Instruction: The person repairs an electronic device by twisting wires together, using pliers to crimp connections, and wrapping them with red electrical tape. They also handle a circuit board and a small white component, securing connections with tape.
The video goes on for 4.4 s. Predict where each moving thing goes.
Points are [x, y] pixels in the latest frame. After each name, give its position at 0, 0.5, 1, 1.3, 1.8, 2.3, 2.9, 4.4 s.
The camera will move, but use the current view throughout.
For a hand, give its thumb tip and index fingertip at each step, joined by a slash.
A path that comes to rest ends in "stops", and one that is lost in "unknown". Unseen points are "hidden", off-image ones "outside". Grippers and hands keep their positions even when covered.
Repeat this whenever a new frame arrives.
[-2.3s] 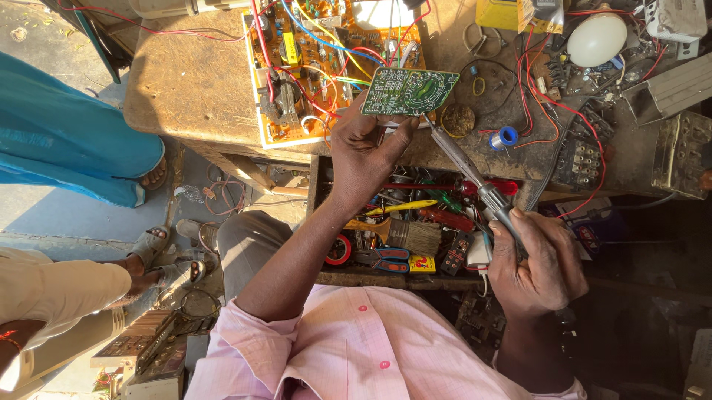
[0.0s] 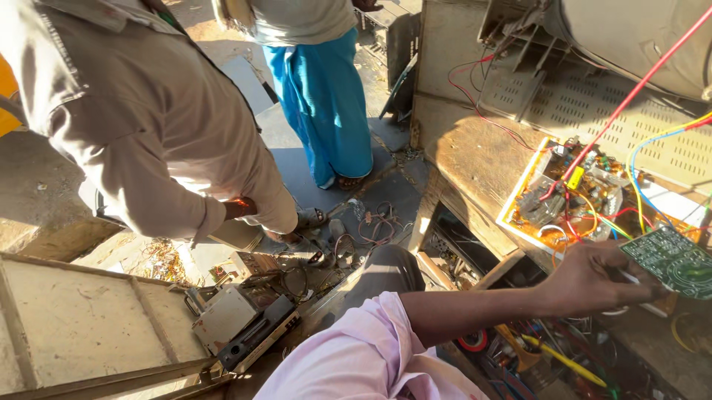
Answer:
green circuit board: [673, 262] [666, 257] [604, 273] [534, 224] [575, 260] [591, 265] [636, 283] [639, 253]
left hand: [646, 296]/[643, 293] [640, 295]/[637, 292] [592, 298]/[597, 294] [569, 273]/[564, 273] [581, 293]/[584, 291] [588, 296]/[593, 293] [640, 306]/[655, 284] [617, 257]/[609, 231]

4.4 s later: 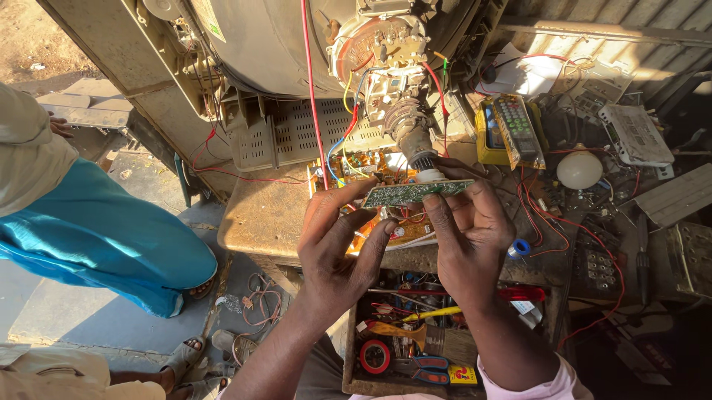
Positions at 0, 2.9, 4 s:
green circuit board: [417, 193] [414, 175] [414, 175]
left hand: [392, 225]/[375, 213] [220, 89]/[187, 68] [334, 257]/[321, 236]
right hand: [430, 198]/[439, 173] [538, 316]/[542, 308] [425, 247]/[423, 226]

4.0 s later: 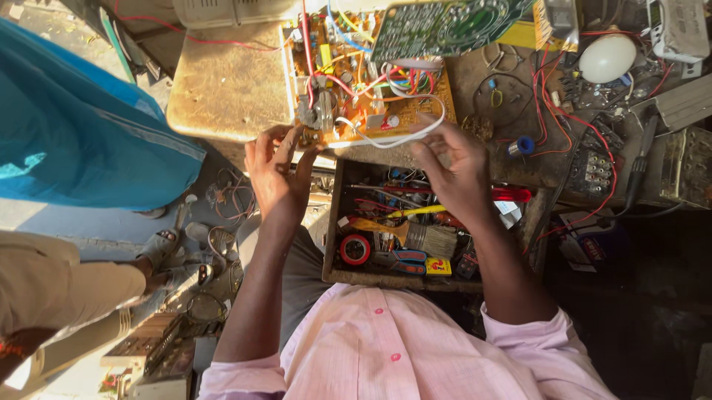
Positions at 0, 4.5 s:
left hand: [316, 151]/[302, 126] [194, 252]/[178, 251]
right hand: [418, 144]/[419, 121] [336, 238]/[336, 183]

